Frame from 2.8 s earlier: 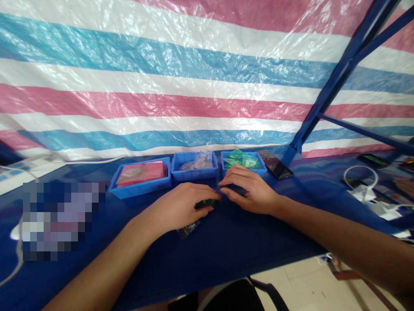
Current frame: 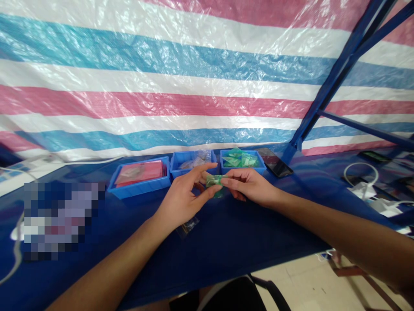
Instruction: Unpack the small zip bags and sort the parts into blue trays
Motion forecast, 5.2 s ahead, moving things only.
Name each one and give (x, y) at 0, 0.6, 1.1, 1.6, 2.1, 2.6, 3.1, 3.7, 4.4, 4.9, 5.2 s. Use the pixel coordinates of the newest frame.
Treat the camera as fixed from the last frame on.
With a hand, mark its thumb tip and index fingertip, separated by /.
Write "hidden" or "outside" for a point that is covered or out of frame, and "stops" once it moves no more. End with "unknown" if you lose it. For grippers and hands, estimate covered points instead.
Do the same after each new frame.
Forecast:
small green zip bag: (216, 184) (217, 176) (243, 161) hidden hidden hidden hidden hidden hidden hidden hidden
small clear zip bag of parts: (188, 226) (188, 226) (188, 226) (188, 226) (185, 219) (211, 199) (219, 181) (217, 183) (215, 186) (216, 182) (218, 182)
left hand: (219, 189)/(218, 167) (214, 182)/(213, 176) (209, 176)/(204, 154) (203, 177)/(202, 179) (197, 223)/(188, 203) (218, 194)/(217, 190) (221, 192)/(218, 171) (218, 186)/(216, 186) (215, 188)/(218, 183) (218, 186)/(217, 166) (216, 187)/(224, 183)
right hand: (221, 182)/(227, 189) (227, 169)/(228, 186) (239, 164)/(237, 160) (231, 170)/(227, 163) (225, 186)/(220, 182) (222, 193)/(218, 185) (221, 182)/(221, 172) (220, 187)/(217, 188) (219, 190)/(219, 188) (221, 178)/(225, 186) (222, 175)/(231, 186)

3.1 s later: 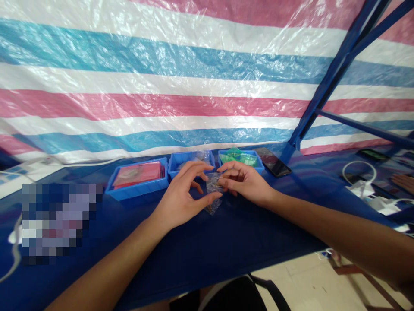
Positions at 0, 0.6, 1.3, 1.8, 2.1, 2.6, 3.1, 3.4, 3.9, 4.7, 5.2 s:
left hand: (219, 193)/(216, 172) (215, 187)/(214, 187) (213, 189)/(216, 183) (216, 187)/(215, 166) (214, 188)/(221, 184) (212, 182)/(211, 169) (222, 191)/(221, 180) (211, 181)/(214, 176) (213, 182)/(210, 173) (201, 175)/(205, 162) (203, 181)/(209, 175)
right hand: (218, 183)/(219, 173) (218, 188)/(215, 189) (217, 191)/(218, 188) (218, 179)/(223, 186) (220, 176)/(229, 187) (219, 180)/(226, 188) (219, 190)/(222, 183) (218, 187)/(220, 184) (221, 179)/(225, 178) (217, 192)/(215, 188) (217, 211)/(204, 205)

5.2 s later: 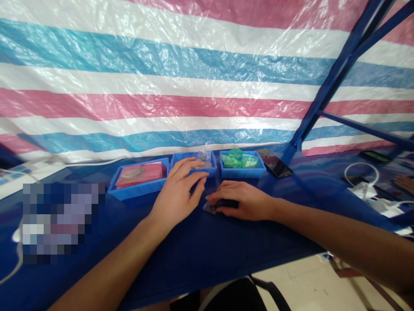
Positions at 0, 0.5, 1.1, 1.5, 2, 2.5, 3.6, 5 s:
small clear zip bag of parts: (210, 206) (216, 183) (218, 187) (222, 181) (218, 180) (213, 177) (184, 194) (207, 202)
left hand: (205, 181)/(211, 176) (214, 185)/(217, 173) (216, 184)/(215, 170) (215, 189)/(222, 184) (216, 186)/(215, 169) (210, 182)/(210, 168) (189, 171)/(189, 162) (206, 182)/(213, 176)
right hand: (219, 211)/(206, 205) (221, 185)/(220, 179) (221, 187)/(218, 171) (222, 182)/(218, 173) (221, 181)/(226, 188) (223, 176)/(221, 178) (220, 209)/(212, 202) (218, 215)/(207, 216)

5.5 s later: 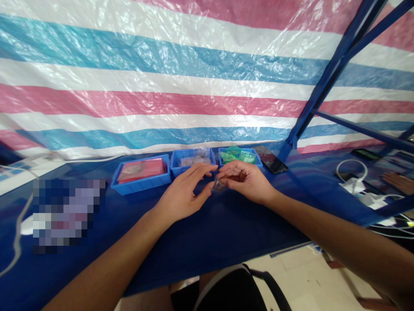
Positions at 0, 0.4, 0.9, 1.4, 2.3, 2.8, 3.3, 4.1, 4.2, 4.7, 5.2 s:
small clear zip bag of parts: (219, 184) (218, 183) (215, 179) (217, 179) (215, 177) (217, 176) (215, 174) (216, 176) (215, 176) (188, 161) hidden
left hand: (209, 186)/(220, 169) (211, 185)/(221, 182) (215, 186)/(217, 176) (217, 184)/(220, 174) (213, 187)/(216, 173) (219, 185)/(221, 166) (213, 177)/(215, 176) (212, 180)/(218, 175) (211, 178)/(216, 174) (192, 163)/(191, 162) (195, 169)/(192, 161)
right hand: (222, 185)/(221, 174) (221, 181)/(221, 176) (218, 181)/(220, 178) (219, 177)/(220, 172) (219, 187)/(216, 179) (220, 177)/(220, 169) (222, 168)/(221, 179) (219, 176)/(225, 181) (219, 174)/(225, 182) (221, 171)/(219, 177) (238, 167)/(236, 156)

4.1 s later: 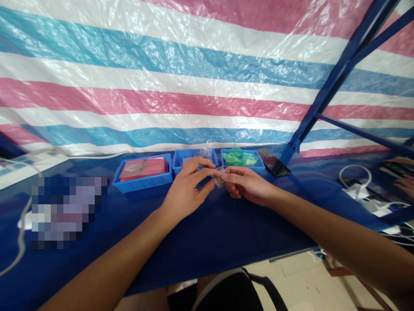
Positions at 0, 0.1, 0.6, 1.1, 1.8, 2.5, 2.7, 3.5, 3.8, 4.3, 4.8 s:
small clear zip bag of parts: (219, 177) (218, 176) (191, 161) hidden hidden hidden hidden hidden hidden hidden hidden
blue plastic tray: (243, 163) (243, 163) (243, 163) (241, 164) (248, 166) (241, 163) (233, 164) (229, 163) (231, 161) (232, 161) (253, 139)
bunch of green zip bags: (241, 158) (241, 158) (241, 158) (241, 158) (244, 161) (222, 183) (219, 186) (227, 210) (221, 189) (226, 200) (224, 200)
left hand: (215, 180)/(221, 175) (214, 178)/(219, 175) (195, 163)/(194, 161) (198, 169)/(194, 161) (211, 185)/(211, 176) (216, 200)/(219, 170) (211, 199)/(217, 169) (230, 214)/(236, 202) (247, 242)/(252, 219) (235, 219)/(242, 188) (234, 221)/(241, 197)
right hand: (222, 176)/(228, 182) (221, 174)/(227, 182) (224, 172)/(222, 178) (241, 168)/(240, 157) (260, 172)/(254, 146) (250, 169)/(245, 137) (239, 175)/(231, 155) (233, 177)/(227, 150) (235, 168)/(229, 151) (239, 169)/(229, 156) (262, 133)/(250, 136)

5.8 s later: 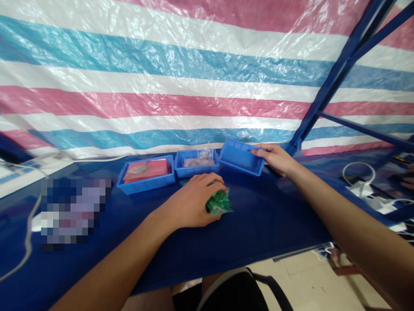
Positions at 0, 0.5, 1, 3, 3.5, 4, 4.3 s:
bunch of green zip bags: (218, 201) (219, 202) (219, 201) (206, 199) stops
black smartphone: (276, 170) (272, 157) (269, 153) (275, 155) stops
left hand: (218, 215)/(228, 196) (219, 215)/(229, 196) (229, 218)/(229, 195) (163, 163)/(160, 162) unknown
right hand: (250, 152)/(249, 151) (261, 156)/(271, 143) (259, 153)/(268, 141) (220, 228)/(203, 199) (220, 223)/(205, 198) (220, 219)/(208, 197) (220, 219)/(207, 197)

